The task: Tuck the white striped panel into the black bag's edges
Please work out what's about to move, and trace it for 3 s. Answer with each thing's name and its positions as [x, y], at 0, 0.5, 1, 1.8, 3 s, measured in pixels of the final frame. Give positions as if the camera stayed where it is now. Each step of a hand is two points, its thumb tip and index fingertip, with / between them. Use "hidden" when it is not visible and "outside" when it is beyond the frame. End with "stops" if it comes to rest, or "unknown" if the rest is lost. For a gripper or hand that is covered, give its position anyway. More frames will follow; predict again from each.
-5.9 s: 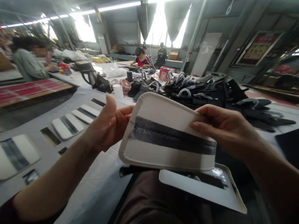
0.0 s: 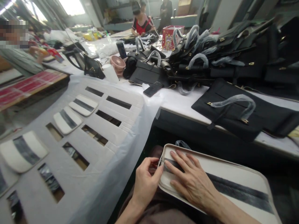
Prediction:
white panel with dark stripe: [217, 185] [207, 179] [213, 183] [217, 182] [222, 184]
black bag with wrapped handle: [203, 210] [199, 195] [204, 206] [205, 206] [212, 210]
left hand: [163, 166]/[161, 161] [157, 162]/[161, 163] [159, 163]/[161, 163] [161, 164]/[164, 162] [167, 159]/[163, 165]
right hand: [175, 179]/[165, 163] [172, 177]/[163, 163] [172, 176]/[163, 161] [175, 176]/[169, 156] [175, 178]/[174, 154]

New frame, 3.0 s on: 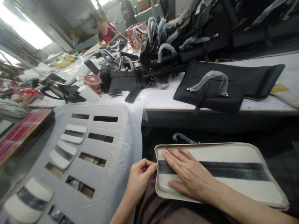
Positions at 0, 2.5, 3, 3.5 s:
white panel with dark stripe: [215, 170] hidden hidden [198, 173]
black bag with wrapped handle: [210, 202] hidden hidden [206, 187]

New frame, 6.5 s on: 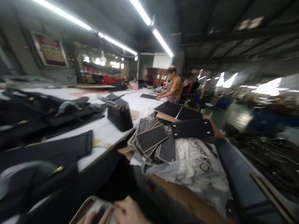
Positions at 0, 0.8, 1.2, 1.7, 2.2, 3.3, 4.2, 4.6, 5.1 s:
white panel with dark stripe: [96, 215] outside outside outside outside outside outside outside outside
left hand: [110, 210]/[118, 193] [84, 211]/[95, 200] [87, 202]/[96, 197] [88, 204]/[98, 196] [95, 203]/[100, 199] [88, 202]/[98, 198] [86, 205]/[100, 198] [84, 208]/[98, 202] unknown
right hand: [122, 194]/[122, 194] [111, 209]/[108, 207] [111, 210]/[111, 204] [110, 212]/[109, 204] [113, 209]/[108, 207] [110, 209]/[109, 208] [97, 219]/[96, 214] [97, 208]/[100, 219] unknown

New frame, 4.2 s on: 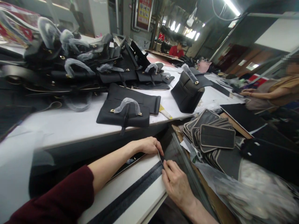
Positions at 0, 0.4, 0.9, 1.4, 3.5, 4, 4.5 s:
white panel with dark stripe: [130, 194] [140, 188] [151, 173] [160, 161] [142, 176] [142, 176] [132, 191]
black bag with wrapped handle: [135, 202] [144, 196] hidden hidden [163, 157] [163, 156] [131, 164]
right hand: [164, 171]/[160, 165] [164, 163]/[165, 172] unknown

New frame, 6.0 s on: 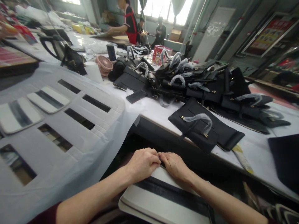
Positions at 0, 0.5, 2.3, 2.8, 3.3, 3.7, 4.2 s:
white panel with dark stripe: [166, 193] [162, 191] [154, 186] [158, 186] [171, 191] [172, 191] [171, 188]
black bag with wrapped handle: [169, 174] [161, 170] [130, 170] [132, 171] [160, 163] [171, 166] [170, 165]
left hand: [159, 164]/[161, 167] [146, 162]/[148, 158] unknown
right hand: [159, 154]/[159, 162] [152, 152]/[149, 160] [143, 154]/[137, 152] [145, 156]/[139, 150] [171, 168]/[164, 156] [192, 175]/[184, 165] [185, 172]/[177, 164]

